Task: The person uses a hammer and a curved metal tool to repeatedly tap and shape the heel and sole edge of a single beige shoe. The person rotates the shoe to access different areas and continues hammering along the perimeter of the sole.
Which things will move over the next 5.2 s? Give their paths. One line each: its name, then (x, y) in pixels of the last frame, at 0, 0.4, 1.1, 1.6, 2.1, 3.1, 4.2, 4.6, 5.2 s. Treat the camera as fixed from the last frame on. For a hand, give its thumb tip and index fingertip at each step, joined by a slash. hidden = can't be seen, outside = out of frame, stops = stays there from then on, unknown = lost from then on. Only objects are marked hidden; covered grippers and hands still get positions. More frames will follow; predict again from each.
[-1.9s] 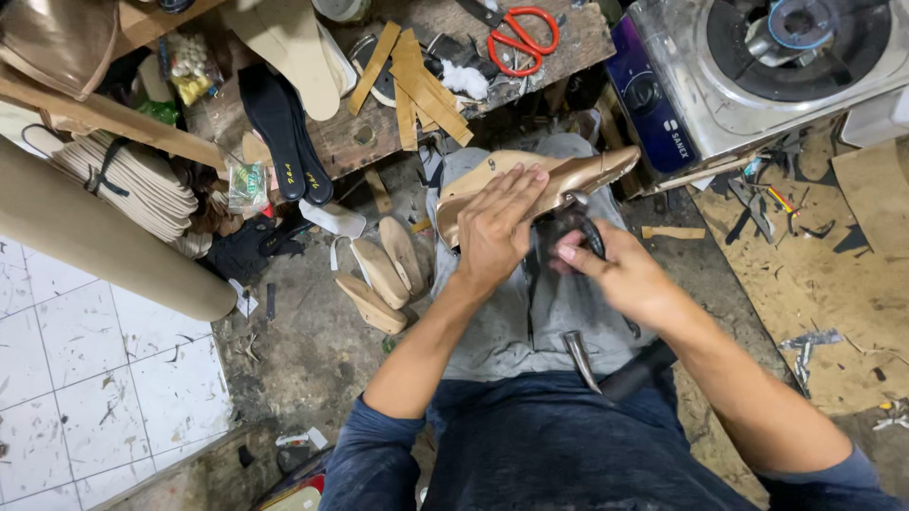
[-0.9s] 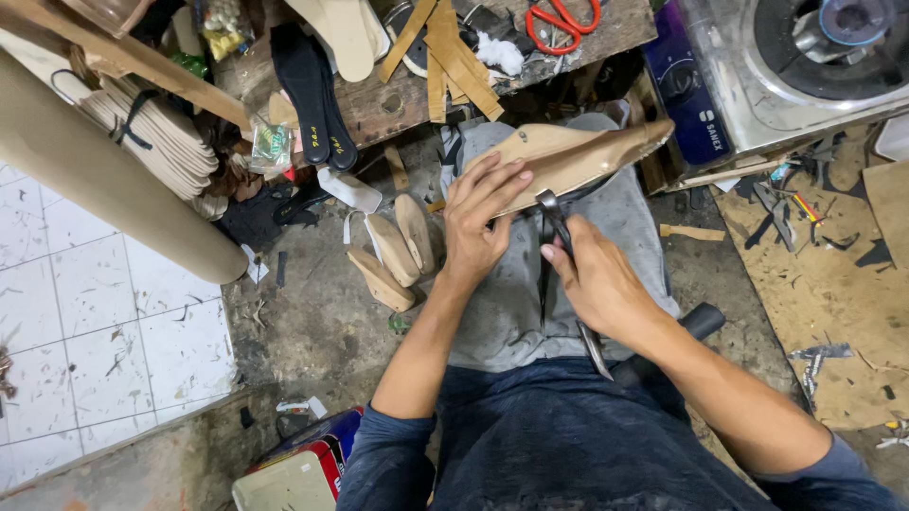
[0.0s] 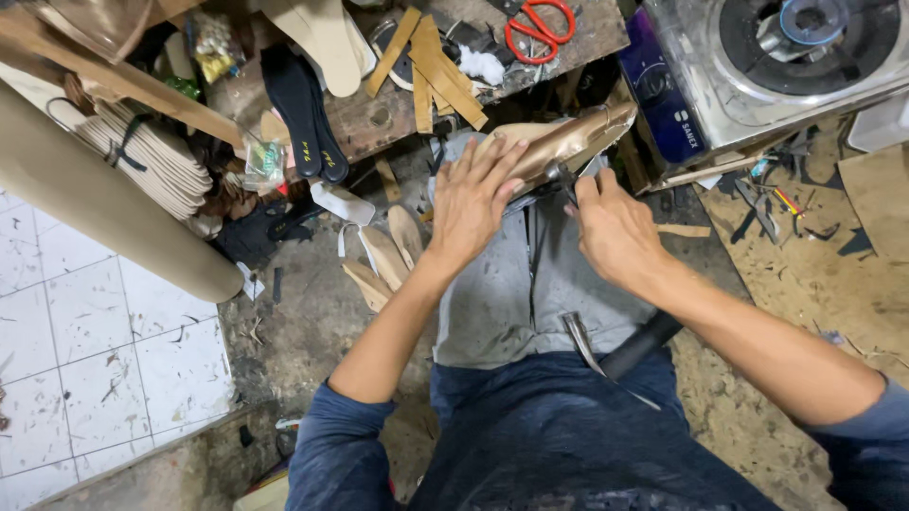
beige shoe on wooden last: (545, 152) (542, 147) (543, 150) (545, 149) (553, 154) (549, 169) (546, 173) (547, 170) (551, 160)
black metal pincers: (571, 190) (569, 177) (576, 164) (578, 171) (591, 172) (561, 341) stops
curved cobbler's hammer with black handle: (625, 358) (625, 358) (625, 358) (625, 358) (625, 358) (638, 380) (654, 188) (601, 196) (564, 192)
left hand: (519, 183)/(523, 139) (533, 173)/(538, 122) (538, 167)/(547, 120) (542, 165)/(552, 128) (557, 158)/(565, 128) (529, 210)/(543, 136) (536, 196)/(542, 152) (544, 193)/(552, 143) (501, 188)/(489, 149)
right hand: (581, 217)/(590, 199) (604, 213)/(600, 191) (604, 209)/(601, 180) (603, 204)/(601, 185) (615, 207)/(604, 184) (660, 378)/(626, 358) (604, 198)/(605, 196) (571, 219)/(578, 206) (556, 215)/(562, 193)

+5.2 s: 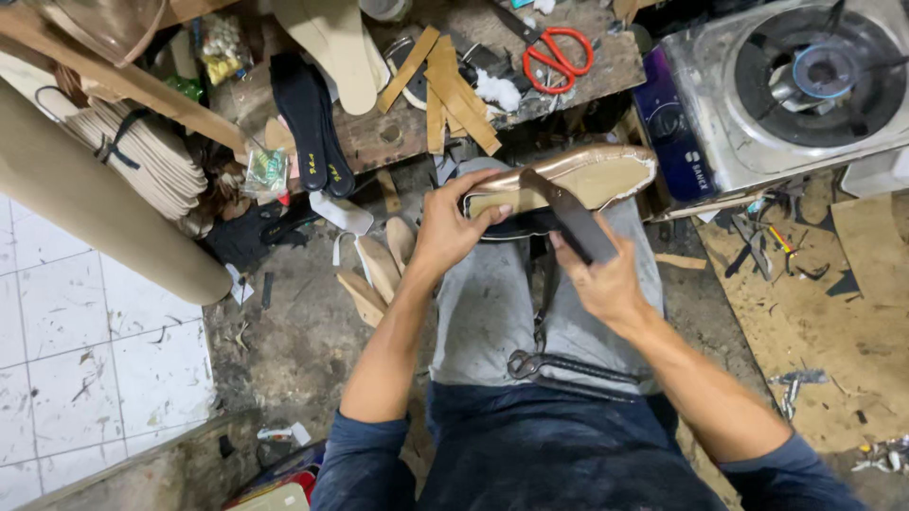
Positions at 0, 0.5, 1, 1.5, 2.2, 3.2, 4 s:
beige shoe on wooden last: (560, 189) (569, 189) (565, 188) (554, 191) (546, 193) (548, 190) (546, 221)
curved cobbler's hammer with black handle: (577, 227) (586, 256) (590, 254) (610, 240) (647, 215) (647, 202) (643, 412)
left hand: (507, 212)/(498, 173) (515, 206)/(506, 169) (511, 210)/(504, 167) (502, 209)/(497, 169) (498, 207)/(492, 171) (500, 207)/(494, 169) (483, 251)/(476, 204)
right hand: (561, 243)/(568, 221) (548, 255)/(558, 243) (564, 242)/(576, 238) (578, 233)/(588, 227) (607, 217)/(608, 223) (619, 215)/(622, 220) (651, 373)/(663, 370)

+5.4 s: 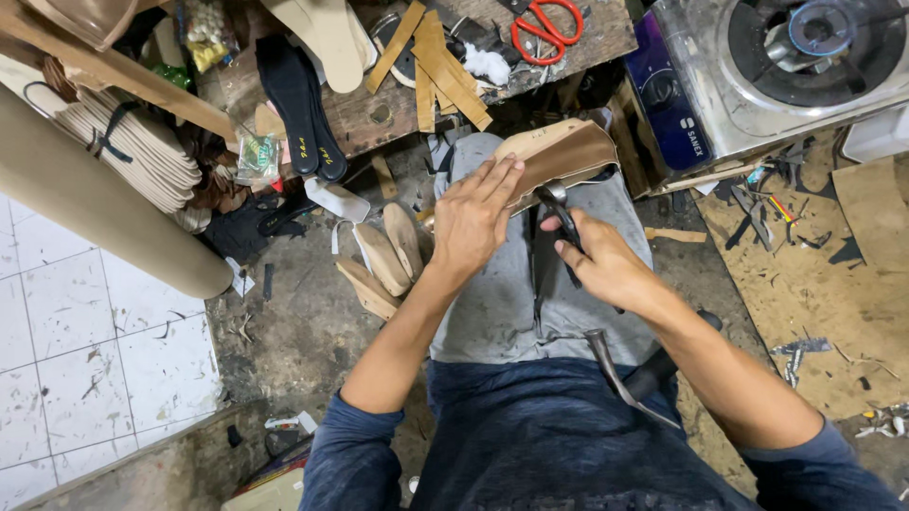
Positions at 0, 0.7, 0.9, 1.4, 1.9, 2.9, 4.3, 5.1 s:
beige shoe on wooden last: (534, 166) (532, 156) (534, 153) (534, 151) (540, 144) (522, 165) (528, 163) (530, 164)
black metal pincers: (565, 227) (544, 199) (550, 200) (573, 188) (577, 168) (571, 242) (514, 232) (514, 224)
left hand: (508, 202)/(517, 162) (505, 172)/(524, 141) (512, 177)/(526, 138) (535, 162)/(536, 118) (543, 152)/(550, 108) (510, 203)/(518, 135) (489, 228)/(502, 172) (490, 200)/(493, 158)
right hand: (561, 248)/(555, 230) (534, 206)/(550, 204) (543, 214)/(562, 210) (590, 222)/(589, 198) (589, 198)/(595, 180) (548, 250)/(544, 250) (518, 250)/(525, 235) (529, 246)/(534, 234)

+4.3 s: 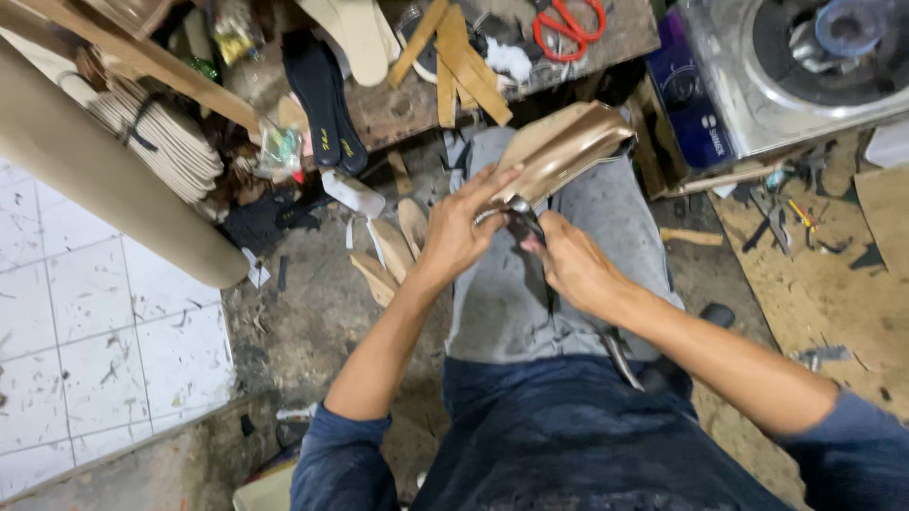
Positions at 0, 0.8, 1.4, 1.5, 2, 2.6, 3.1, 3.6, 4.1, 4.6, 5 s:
beige shoe on wooden last: (545, 159) (548, 161) (545, 160) (545, 160) (543, 160) (544, 158) (557, 169) (580, 173) (583, 169) (576, 167) (573, 175)
black metal pincers: (530, 227) (531, 220) (534, 213) (536, 211) (543, 217) (531, 348) (542, 351) stops
curved cobbler's hammer with black handle: (658, 375) (658, 375) (658, 375) (658, 375) (658, 375) (658, 375) (662, 387) (598, 231) (614, 265) (603, 233) (677, 219)
left hand: (504, 224)/(520, 168) (506, 195)/(511, 153) (509, 190)/(515, 149) (510, 193)/(513, 151) (516, 190)/(520, 143) (531, 178)/(517, 137) (516, 227)/(509, 173) (540, 222)/(537, 177) (540, 225)/(536, 184) (536, 223)/(533, 187) (533, 221)/(531, 188)
right hand: (533, 246)/(540, 231) (543, 243)/(549, 231) (552, 243)/(555, 229) (554, 243)/(555, 227) (545, 240)/(549, 230) (538, 332)/(535, 307) (692, 385)/(658, 352) (606, 260)/(608, 244) (577, 257)/(588, 251) (584, 249)/(592, 235) (639, 228)/(641, 217)

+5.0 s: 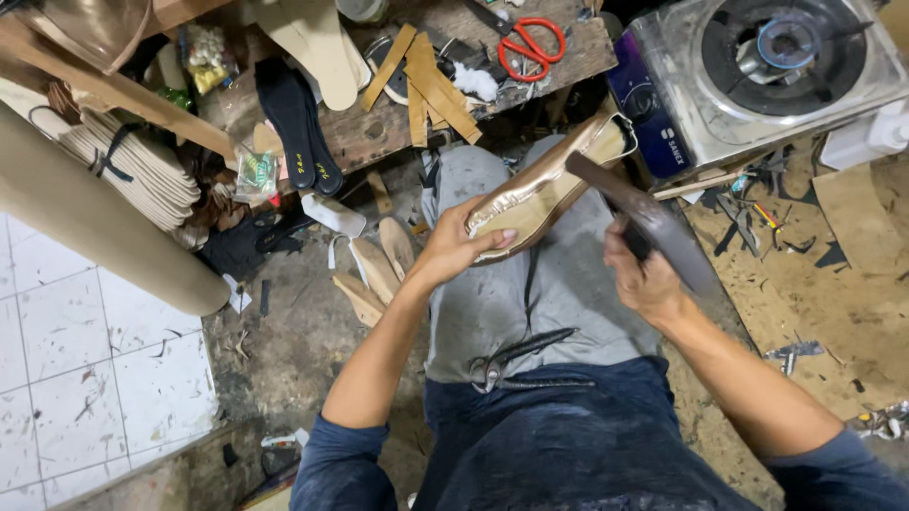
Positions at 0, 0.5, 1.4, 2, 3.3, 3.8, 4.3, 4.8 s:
beige shoe on wooden last: (545, 189) (542, 192) (548, 187) (552, 180) (539, 165) (544, 160) stops
curved cobbler's hammer with black handle: (642, 227) (639, 193) (601, 236) (541, 236) (582, 271) (566, 227) (556, 214) (540, 218)
left hand: (510, 235)/(506, 202) (505, 238)/(501, 204) (508, 238)/(505, 203) (511, 236)/(508, 200) (491, 227)/(488, 175) (493, 218)/(492, 163) (495, 219)/(492, 162) (486, 217)/(493, 163)
right hand: (610, 237)/(612, 227) (616, 211)/(626, 192) (564, 250)/(574, 241) (542, 258)/(553, 235) (556, 278)/(566, 258) (554, 237)/(563, 237) (541, 227)/(543, 211) (527, 236)/(536, 226)

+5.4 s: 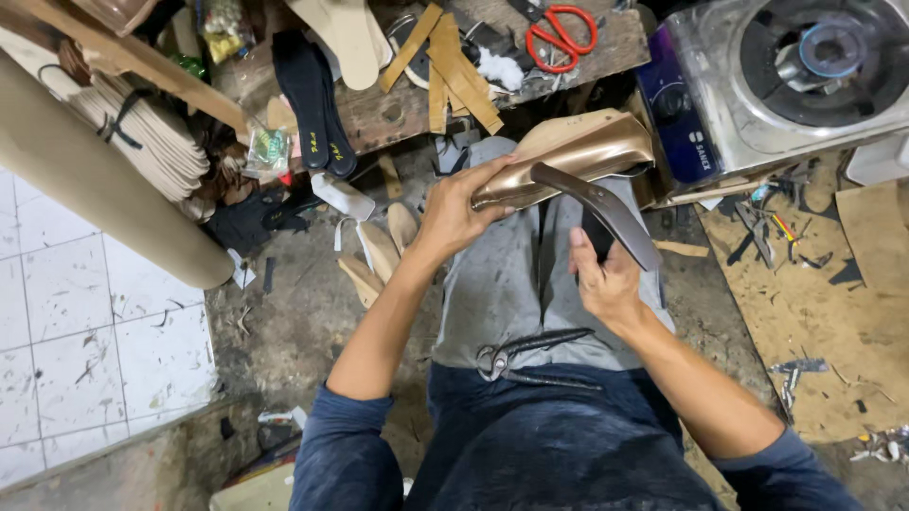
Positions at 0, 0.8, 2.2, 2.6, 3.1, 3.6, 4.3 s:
beige shoe on wooden last: (568, 156) (565, 159) (555, 207) (514, 180) (547, 225) (539, 254) (595, 230)
curved cobbler's hammer with black handle: (601, 221) (579, 213) (680, 334) stops
left hand: (510, 213)/(509, 156) (508, 215)/(511, 156) (475, 204)/(467, 165) (457, 176)/(547, 165) (488, 197)/(569, 190) (491, 238)/(493, 210) (598, 202)/(564, 124)
right hand: (571, 225)/(575, 202) (562, 227)/(573, 219) (600, 237)/(616, 209) (610, 261)/(590, 253) (557, 329)/(607, 252) (565, 284)/(577, 253) (646, 296)/(566, 243)

